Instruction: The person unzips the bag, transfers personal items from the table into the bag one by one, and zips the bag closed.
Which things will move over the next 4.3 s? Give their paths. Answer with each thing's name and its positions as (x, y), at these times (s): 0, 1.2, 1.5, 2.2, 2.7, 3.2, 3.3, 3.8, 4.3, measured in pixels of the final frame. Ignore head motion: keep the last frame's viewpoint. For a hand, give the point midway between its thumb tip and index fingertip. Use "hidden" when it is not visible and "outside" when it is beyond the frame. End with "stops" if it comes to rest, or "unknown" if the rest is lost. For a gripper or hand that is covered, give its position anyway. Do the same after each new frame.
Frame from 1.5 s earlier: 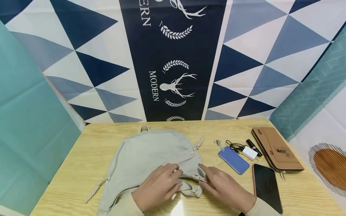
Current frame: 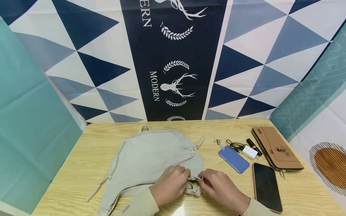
left hand: (193, 178) (189, 179) (184, 178) (174, 177) (169, 176) (160, 179) (159, 179) (146, 181) (133, 186)
right hand: (204, 180) (206, 184) (206, 185) stops

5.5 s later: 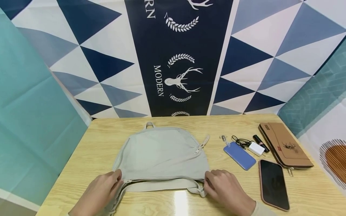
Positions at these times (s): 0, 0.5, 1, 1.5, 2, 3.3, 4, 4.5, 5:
light grey zippered bag: (161, 155) (160, 155) (159, 154) (159, 154) (160, 154) (168, 145) (169, 144) (168, 138) (170, 139)
left hand: (127, 184) (140, 184) (137, 181) (132, 186) (126, 189) (155, 163) (154, 158) (146, 150) (155, 146)
right hand: (213, 182) (207, 182) (169, 182) (165, 177) (165, 174) (165, 167) (155, 185) (159, 189) (159, 190)

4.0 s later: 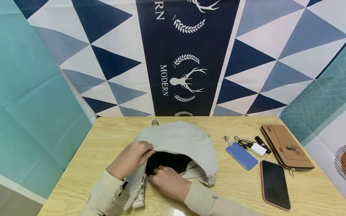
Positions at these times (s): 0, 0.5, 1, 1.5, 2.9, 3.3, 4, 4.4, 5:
left hand: (159, 154) (151, 146) (160, 142) (160, 146) (162, 149) stops
right hand: (159, 181) (162, 186) (163, 186) (203, 186) (296, 156) (297, 158) (303, 153) (307, 153) (307, 152)

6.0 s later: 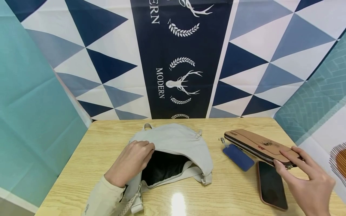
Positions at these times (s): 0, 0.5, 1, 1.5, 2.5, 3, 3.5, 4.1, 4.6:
brown zip wallet: (261, 148) (247, 157) (207, 182) (190, 173) (182, 168) (178, 179) (178, 180) (165, 174) (162, 176)
left hand: (159, 154) (160, 154) (160, 153) (160, 154) (171, 151) (165, 147) (167, 150) stops
right hand: (286, 156) (279, 168) (236, 188) (210, 182) (197, 176) (194, 190) (193, 194) (178, 182) (178, 184)

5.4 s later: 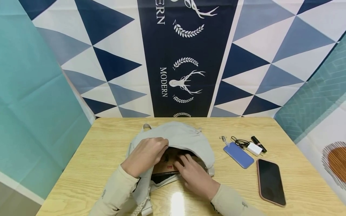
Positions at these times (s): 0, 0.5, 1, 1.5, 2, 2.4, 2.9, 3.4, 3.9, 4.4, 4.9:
blue ID card holder: (238, 155) (238, 155) (238, 155) (238, 155) (238, 155) (238, 155) (238, 155) (233, 151) (233, 154) (234, 157) (230, 171)
right hand: (184, 170) (178, 190) (180, 177) (180, 182) (185, 183) (202, 162) (224, 145) (240, 156) (243, 160) (244, 161) (240, 178)

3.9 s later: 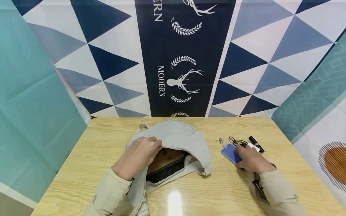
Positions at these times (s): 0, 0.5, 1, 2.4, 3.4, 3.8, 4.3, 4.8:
blue ID card holder: (232, 154) (234, 158) (229, 172) (241, 177) (229, 187) (204, 190) (182, 184) (171, 177)
right hand: (241, 160) (242, 161) (238, 179) (253, 175) (246, 188) (218, 187) (196, 181) (186, 172)

